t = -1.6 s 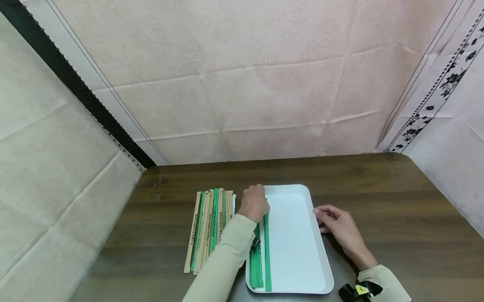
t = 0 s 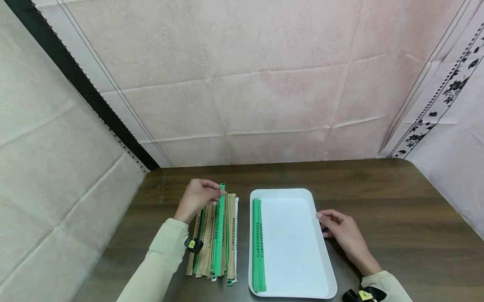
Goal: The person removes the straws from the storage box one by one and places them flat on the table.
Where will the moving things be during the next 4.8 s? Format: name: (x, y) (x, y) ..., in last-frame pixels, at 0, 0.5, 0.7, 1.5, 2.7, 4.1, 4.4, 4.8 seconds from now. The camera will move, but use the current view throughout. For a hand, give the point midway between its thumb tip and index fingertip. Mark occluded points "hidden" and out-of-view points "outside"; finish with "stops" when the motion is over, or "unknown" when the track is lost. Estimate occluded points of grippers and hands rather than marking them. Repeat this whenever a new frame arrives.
green paper-wrapped straw: (220, 230) (209, 233) stops
green paper-wrapped straw: hidden hidden hidden hidden (269, 245) (272, 237) (259, 231) (232, 221)
left hand: (220, 191) (208, 196) (210, 197) (237, 186) (265, 205) (268, 204) (258, 193) (233, 187)

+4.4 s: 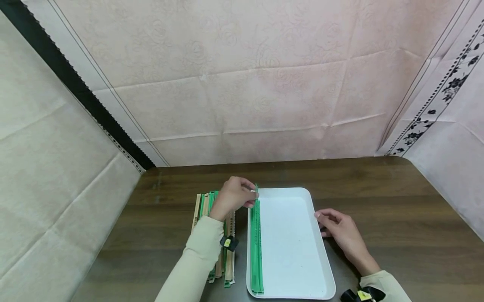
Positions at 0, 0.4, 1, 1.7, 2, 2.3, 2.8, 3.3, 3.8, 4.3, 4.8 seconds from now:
green paper-wrapped straw: (257, 232) (230, 222) (203, 231) (199, 234) stops
green paper-wrapped straw: hidden hidden hidden hidden hidden hidden hidden hidden (265, 247) (265, 245) (282, 247)
green paper-wrapped straw: hidden hidden hidden hidden hidden hidden hidden hidden (266, 247) (266, 244) (282, 247)
green paper-wrapped straw: hidden hidden hidden hidden hidden hidden hidden hidden (267, 248) (268, 245) (284, 247)
left hand: (255, 193) (230, 187) (200, 197) (198, 201) (201, 196) (211, 193) (244, 199) (264, 215) (267, 208) (270, 221) (279, 222)

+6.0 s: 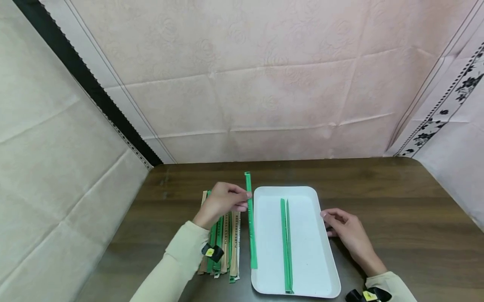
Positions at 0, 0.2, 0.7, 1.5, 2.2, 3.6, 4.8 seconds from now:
green paper-wrapped straw: (251, 221) (236, 220) (224, 228) (225, 229) hidden hidden hidden
green paper-wrapped straw: (285, 245) (285, 245) (285, 245) (285, 245) (286, 246) (261, 223) (226, 227)
left hand: (248, 197) (234, 197) (224, 205) (249, 198) (289, 214) (257, 190) (225, 197)

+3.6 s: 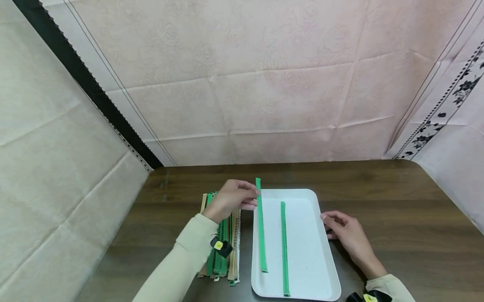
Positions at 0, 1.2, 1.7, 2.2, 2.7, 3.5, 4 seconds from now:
green paper-wrapped straw: (261, 225) (226, 229) hidden hidden hidden hidden hidden
green paper-wrapped straw: (285, 248) (285, 248) (285, 248) (285, 248) (285, 248) (271, 221) (224, 211)
left hand: (257, 192) (225, 199) (252, 191) (282, 212) (281, 220) (267, 193) (224, 184)

